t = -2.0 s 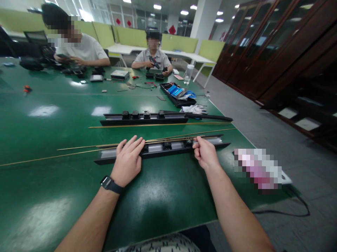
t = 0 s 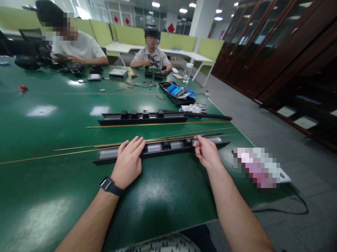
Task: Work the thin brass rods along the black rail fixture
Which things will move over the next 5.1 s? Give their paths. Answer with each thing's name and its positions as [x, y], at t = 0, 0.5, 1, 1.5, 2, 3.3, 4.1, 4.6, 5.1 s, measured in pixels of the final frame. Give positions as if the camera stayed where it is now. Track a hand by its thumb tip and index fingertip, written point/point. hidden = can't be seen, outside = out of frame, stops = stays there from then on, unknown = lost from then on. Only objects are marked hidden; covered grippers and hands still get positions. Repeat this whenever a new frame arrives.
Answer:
thin brass rod: [135, 143] [139, 143] [144, 142] [148, 142] [152, 142] [163, 140] [171, 140] [174, 138] [176, 139]
left hand: [136, 156]/[147, 141] [136, 156]/[147, 141] [137, 156]/[147, 141] [137, 157]/[147, 141] [137, 156]/[148, 141] [138, 155]/[147, 141] [138, 155]/[148, 141] [140, 154]/[148, 141] [146, 153]/[147, 141]

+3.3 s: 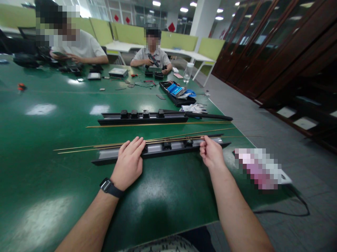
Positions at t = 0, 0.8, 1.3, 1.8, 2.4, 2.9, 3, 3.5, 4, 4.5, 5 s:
thin brass rod: [164, 141] [172, 140] [175, 139] stops
left hand: [138, 156]/[148, 141] [138, 156]/[148, 142] [140, 154]/[148, 141] [146, 154]/[147, 141] unknown

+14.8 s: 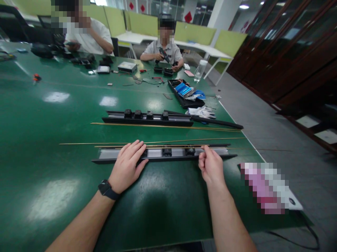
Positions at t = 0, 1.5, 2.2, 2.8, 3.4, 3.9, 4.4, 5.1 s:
thin brass rod: [190, 146] [189, 147] [187, 147] [183, 148] [180, 146] [176, 146] [171, 147] [166, 147]

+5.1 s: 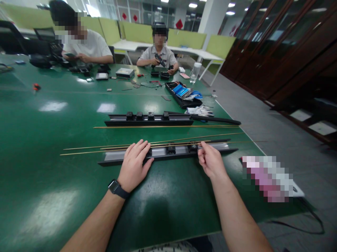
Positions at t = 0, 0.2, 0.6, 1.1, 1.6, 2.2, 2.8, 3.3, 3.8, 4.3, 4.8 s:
thin brass rod: [170, 145] [169, 145] [165, 145] [162, 145] [160, 146] [157, 146] [154, 146] [150, 147] [149, 147] [146, 147] [144, 147]

